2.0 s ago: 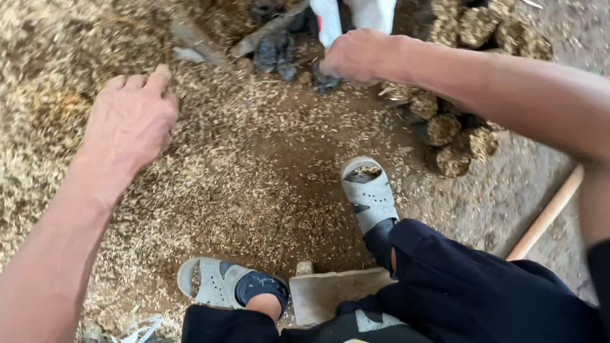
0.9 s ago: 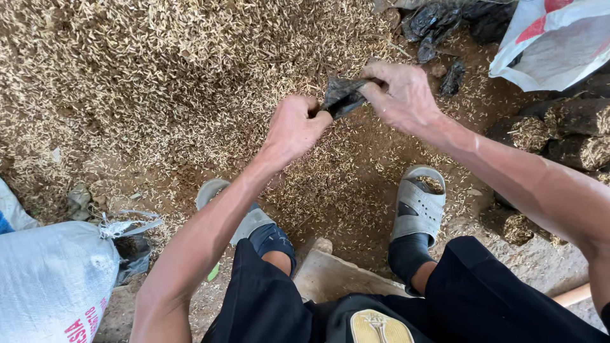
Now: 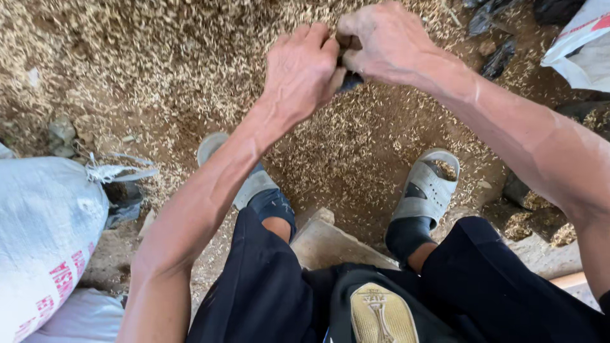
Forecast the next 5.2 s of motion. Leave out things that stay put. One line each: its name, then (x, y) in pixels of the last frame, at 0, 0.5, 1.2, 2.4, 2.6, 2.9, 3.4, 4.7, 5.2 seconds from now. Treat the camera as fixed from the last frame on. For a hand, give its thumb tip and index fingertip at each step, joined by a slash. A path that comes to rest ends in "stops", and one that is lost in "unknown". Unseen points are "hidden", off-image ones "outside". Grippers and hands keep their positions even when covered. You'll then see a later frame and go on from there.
small black plastic planting bag: (347, 72) (257, 60) (312, 122) (304, 125) (307, 128) (301, 124) (298, 135) (298, 130) (291, 129)
left hand: (338, 71)/(326, 53) (225, 48)/(231, 45) (302, 109)/(305, 105) (299, 130)/(292, 135) (294, 138)/(291, 130) (288, 124)/(290, 103) (294, 125)/(283, 120) (292, 120)/(290, 111) (285, 123)/(276, 121)
right hand: (356, 54)/(355, 49) (307, 189)/(292, 167) (345, 93)/(359, 74) (310, 125)/(309, 109) (316, 115)/(311, 109) (378, 82)/(392, 61) (352, 57)/(367, 32) (381, 79)/(413, 45) (325, 130)/(316, 104)

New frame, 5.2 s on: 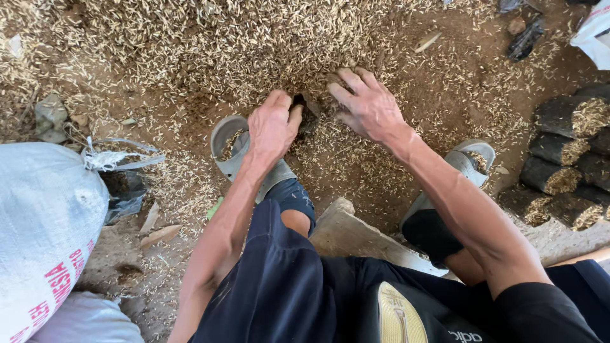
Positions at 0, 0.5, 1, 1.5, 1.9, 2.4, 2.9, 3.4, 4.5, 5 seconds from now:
small black plastic planting bag: (305, 114) (306, 110) (314, 107) (307, 112) (296, 114) (307, 108) (309, 101) (319, 110) (314, 98) (315, 105)
left hand: (299, 107)/(289, 105) (293, 113)/(289, 92) (294, 118)/(300, 86) (293, 113)/(283, 110) (276, 109)/(281, 107) (307, 122)/(288, 118) (300, 114)/(297, 111) (304, 113)/(304, 108) (300, 92)/(297, 89) (296, 104)/(293, 105)
right hand: (340, 116)/(332, 87) (364, 96)/(361, 88) (337, 104)/(329, 84) (394, 70)/(409, 51) (319, 128)/(328, 94) (382, 99)/(373, 100) (357, 97)/(336, 94) (325, 99)/(318, 85) (356, 30)/outside (335, 80)/(334, 59)

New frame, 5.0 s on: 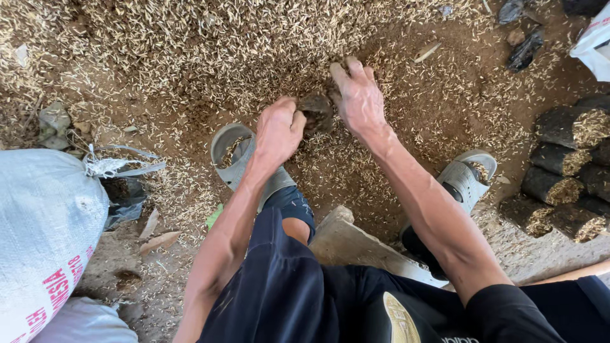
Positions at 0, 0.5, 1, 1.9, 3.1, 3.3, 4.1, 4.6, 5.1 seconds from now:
left hand: (296, 112)/(293, 113) (308, 110)/(300, 116) (309, 121)/(302, 121) (299, 122)/(285, 113) (304, 125)/(305, 124) (303, 126)/(308, 120) (306, 114)/(299, 115) (299, 122)/(293, 123) (303, 113)/(300, 114)
right hand: (336, 88)/(334, 68) (361, 117)/(348, 108) (320, 108)/(318, 91) (357, 127)/(346, 119) (328, 121)/(322, 98) (336, 111)/(320, 99) (318, 110)/(313, 97) (311, 118)/(310, 101) (375, 158)/(349, 141)

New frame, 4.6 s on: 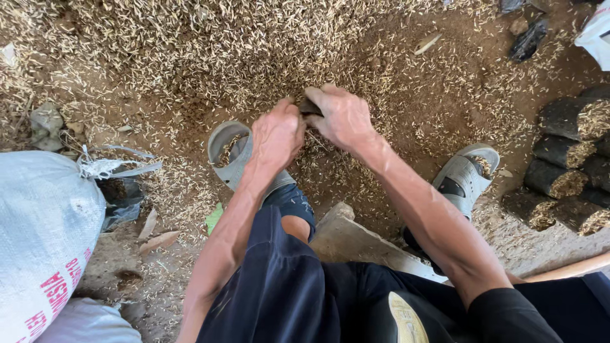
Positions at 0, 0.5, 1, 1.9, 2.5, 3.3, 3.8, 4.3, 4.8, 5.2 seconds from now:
small black plastic planting bag: (310, 111) (317, 117) (313, 121) (307, 114) (318, 118) (319, 112) (321, 117) (316, 119) (318, 121) (309, 117)
left hand: (297, 118)/(291, 119) (301, 109)/(298, 110) (306, 130)/(293, 138) (287, 120)/(282, 118) (306, 117)/(299, 108) (305, 118)/(300, 111) (311, 125)/(304, 122) (297, 119)/(285, 98) (309, 125)/(288, 91) (302, 123)/(294, 100)
right hand: (309, 113)/(308, 97) (375, 153)/(349, 136) (358, 123)/(353, 108) (328, 92)/(330, 64) (355, 126)/(349, 115) (324, 114)/(325, 95) (322, 124)/(321, 96) (346, 116)/(335, 94) (353, 123)/(345, 116) (314, 120)/(315, 99)

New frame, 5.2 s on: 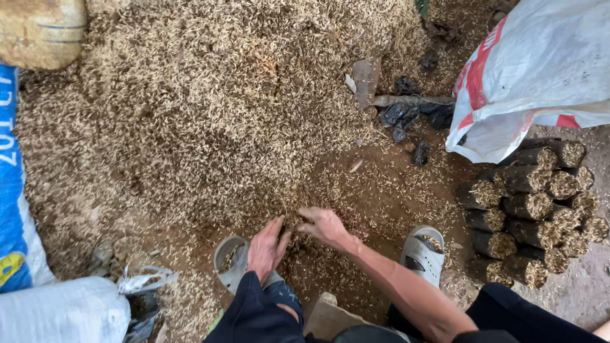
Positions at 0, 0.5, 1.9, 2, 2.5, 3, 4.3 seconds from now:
small black plastic planting bag: (294, 227) (296, 234) (306, 232) (307, 229) (313, 229) (318, 228) hidden
left hand: (288, 232)/(280, 216) (287, 236)/(284, 222) (291, 225)/(290, 215) (300, 229)/(296, 214) (304, 227)/(300, 215) (308, 228)/(309, 222) (235, 312)/(222, 293)
right hand: (297, 228)/(297, 213) (301, 237)/(303, 216) (330, 244)/(322, 227) (337, 236)/(328, 230) (325, 227)/(325, 220) (324, 228)/(324, 214) (296, 220)/(290, 194)

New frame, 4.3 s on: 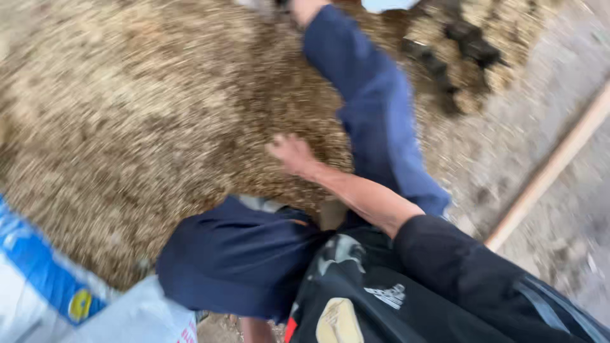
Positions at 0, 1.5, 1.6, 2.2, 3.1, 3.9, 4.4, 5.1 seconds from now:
small black plastic planting bag: (353, 32) (353, 32) (353, 32) (353, 32) (353, 32) (241, 135) (259, 191) (259, 185)
left hand: (268, 251)/(252, 243) (428, 75)/(432, 51) (428, 77)/(433, 49) (426, 82)/(428, 56) (232, 114)/(228, 111) (239, 186)/(220, 173) (259, 193)/(259, 192) (254, 194)/(252, 189)
right hand: (281, 158)/(261, 139) (433, 66)/(448, 32) (432, 67)/(446, 35) (439, 93)/(440, 62) (352, 34)/(361, 23) (260, 122)/(256, 125) (276, 179)/(272, 176) (278, 169)/(277, 166)

